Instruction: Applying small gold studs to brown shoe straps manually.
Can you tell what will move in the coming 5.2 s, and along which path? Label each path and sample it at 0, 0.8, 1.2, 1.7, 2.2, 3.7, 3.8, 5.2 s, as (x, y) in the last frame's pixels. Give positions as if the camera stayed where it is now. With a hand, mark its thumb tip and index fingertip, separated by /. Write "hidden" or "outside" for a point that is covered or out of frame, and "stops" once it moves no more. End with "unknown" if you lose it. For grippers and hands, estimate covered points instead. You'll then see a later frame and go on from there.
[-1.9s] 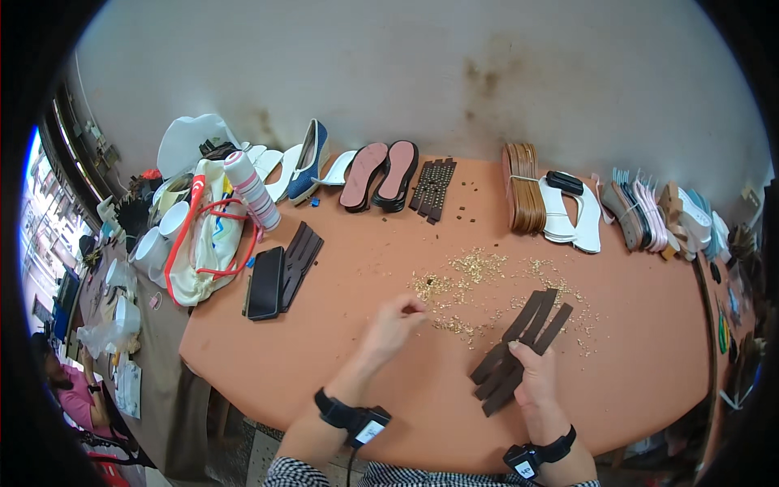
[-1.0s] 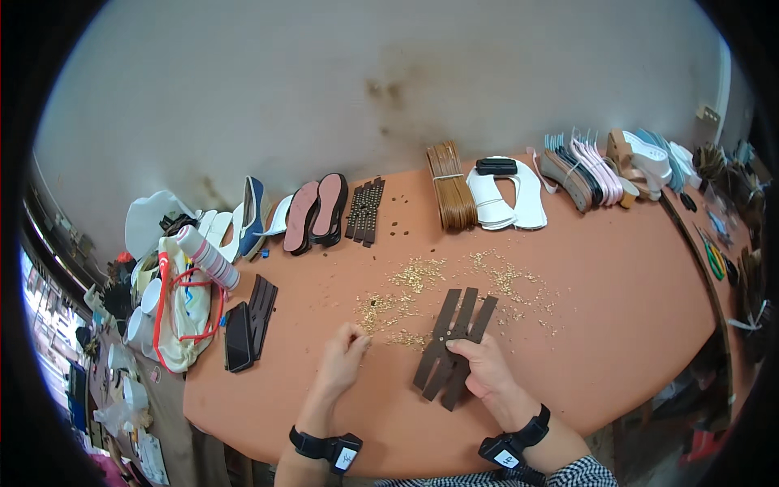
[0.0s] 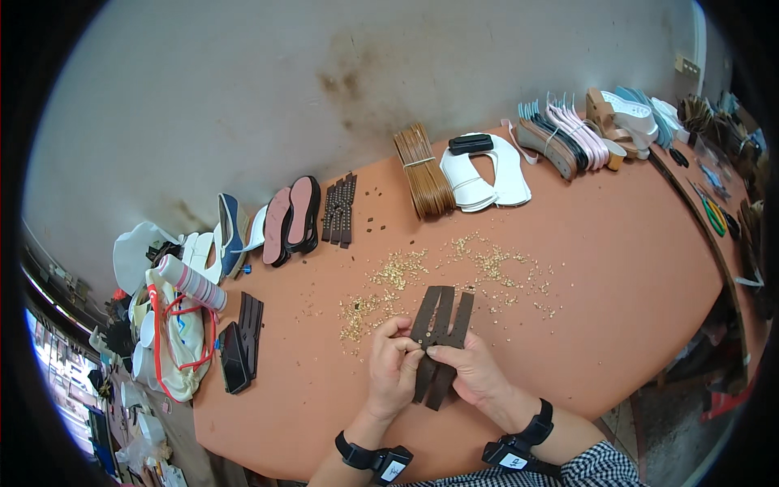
left hand: (422, 349)/(416, 347) (418, 351)/(415, 352) (417, 352)/(414, 349) (417, 346)/(413, 343) (416, 346)/(415, 346) (420, 345)/(410, 335) (421, 346)/(411, 335) (354, 370)/(348, 369)

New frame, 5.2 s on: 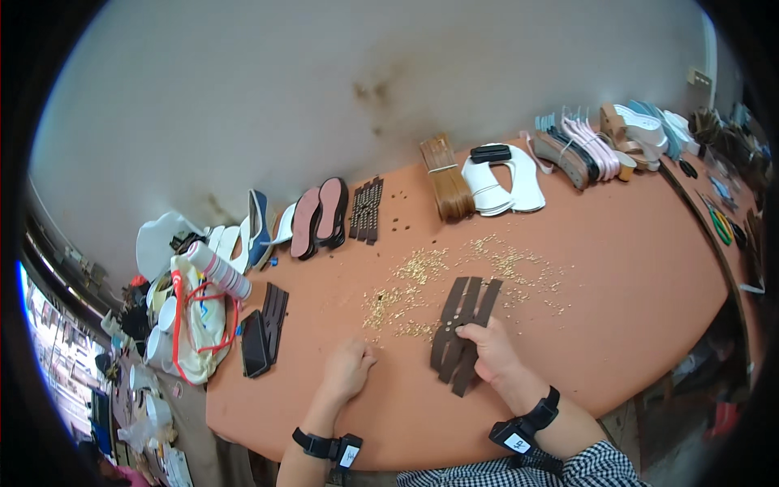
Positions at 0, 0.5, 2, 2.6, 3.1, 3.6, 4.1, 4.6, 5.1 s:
left hand: (373, 358)/(367, 357) (404, 322)/(400, 320) (434, 331)/(434, 328) (449, 328)/(449, 324) (434, 328)/(434, 326) (442, 342)/(435, 336) stops
right hand: (460, 327)/(456, 317) (457, 328)/(454, 316) (465, 330)/(459, 319) (471, 326)/(472, 306) (461, 327)/(461, 314) (455, 338)/(453, 325) stops

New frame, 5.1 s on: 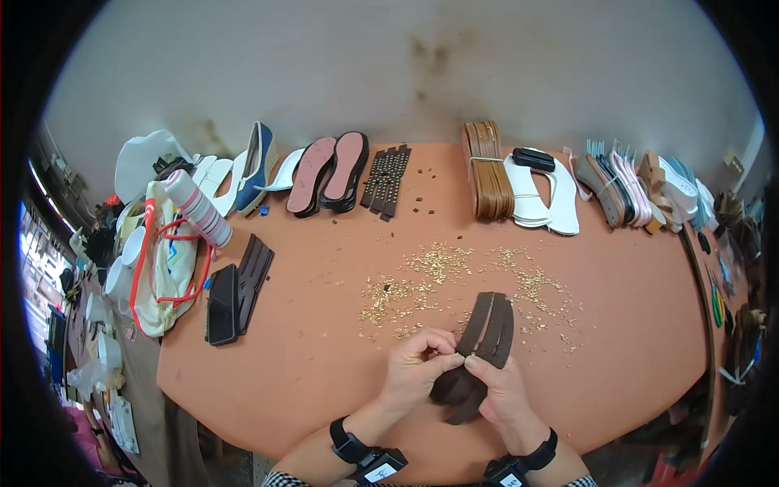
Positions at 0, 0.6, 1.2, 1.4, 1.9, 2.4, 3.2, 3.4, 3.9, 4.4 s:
left hand: (459, 361)/(449, 354) (457, 352)/(448, 346) (357, 323)/(348, 316) (366, 313)/(358, 310) (372, 308)/(367, 310) (401, 324)/(399, 323) (448, 362)/(442, 359) (448, 364)/(440, 358) (452, 367)/(445, 360) (447, 366)/(437, 357)
right hand: (471, 359)/(467, 345) (469, 360)/(467, 343) (487, 342)/(480, 337) (483, 345)/(482, 340) (490, 344)/(482, 335) (469, 349)/(470, 337) (460, 360)/(455, 350) (460, 361)/(456, 348) (453, 375)/(448, 358) (453, 372)/(446, 359)

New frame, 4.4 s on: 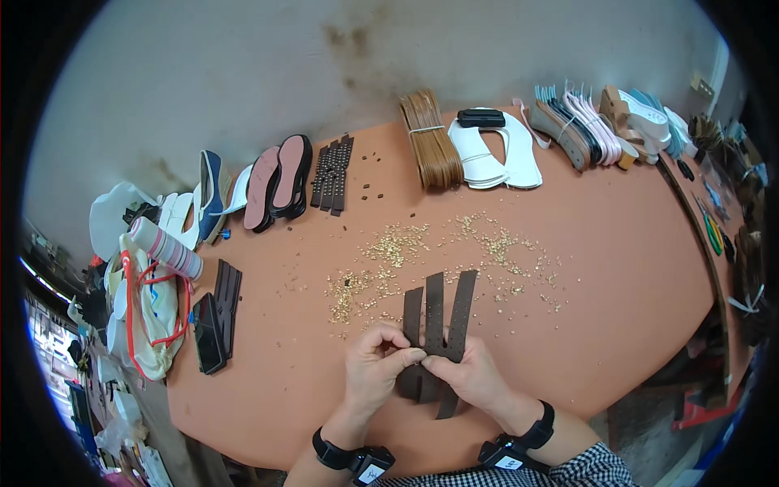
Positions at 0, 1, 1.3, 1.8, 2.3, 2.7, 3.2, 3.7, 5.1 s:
brown slotted shoe strap: (435, 351) (438, 352) (435, 349) (442, 343) (455, 336) (445, 337) (445, 330) (449, 328) (438, 349)
left hand: (419, 352)/(406, 345) (423, 352)/(410, 331) (425, 348)/(409, 327) (391, 322)/(391, 301) (335, 332)/(332, 326) (335, 331)/(328, 324) (378, 311)/(376, 317) (381, 325)/(380, 326) (418, 356)/(405, 352)
right hand: (427, 358)/(417, 345) (432, 355)/(422, 346) (429, 357)/(420, 342) (437, 340)/(434, 323) (449, 329)/(450, 317) (449, 332)/(443, 321) (458, 319)/(441, 307) (447, 327)/(440, 313) (431, 357)/(420, 341)

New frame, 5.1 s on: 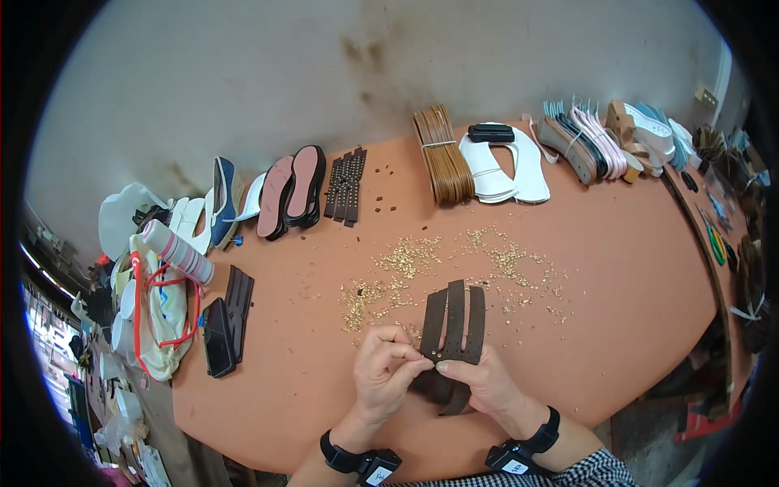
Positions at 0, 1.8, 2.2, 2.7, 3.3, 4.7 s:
left hand: (429, 363)/(416, 359) (429, 376)/(406, 370) (429, 371)/(401, 371) (434, 377)/(410, 362) (431, 374)/(401, 367) (436, 372)/(420, 368)
right hand: (442, 364)/(431, 348) (439, 368)/(433, 370) (437, 361)/(428, 363) (442, 359)/(429, 358) (438, 364)/(431, 366) (446, 353)/(432, 354)

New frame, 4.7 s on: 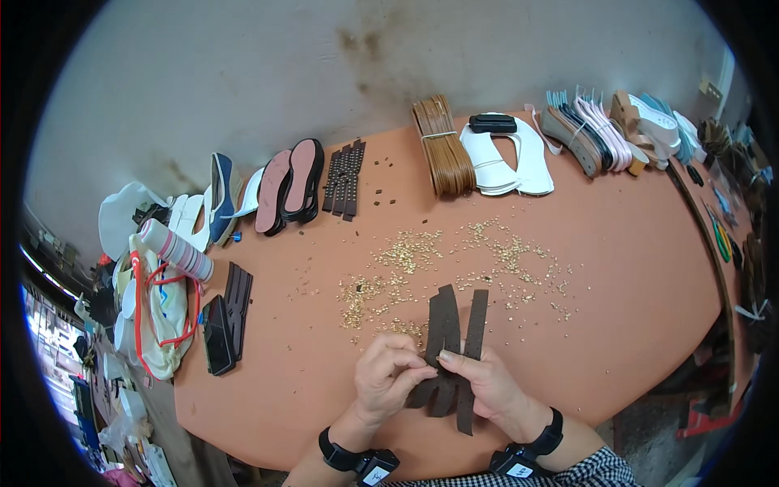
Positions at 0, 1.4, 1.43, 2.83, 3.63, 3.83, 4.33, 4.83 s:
brown slotted shoe strap: (452, 362) (448, 364) (448, 364) (461, 346) (459, 345) (456, 346) (454, 347) (449, 353)
small gold stud: hidden hidden hidden hidden hidden (396, 326) (421, 349) (432, 360)
left hand: (435, 372)/(419, 367) (430, 372)/(404, 359) (429, 372)/(404, 359) (355, 332)/(351, 331) (399, 329)/(394, 330) (391, 327)/(386, 328) (411, 350)/(407, 344) (430, 362)/(416, 357)
right hand: (446, 352)/(432, 353) (438, 365)/(431, 366) (438, 366)/(430, 366) (451, 341)/(447, 334) (446, 340)/(444, 328) (444, 343)/(443, 333) (444, 343)/(440, 334) (440, 353)/(432, 345)

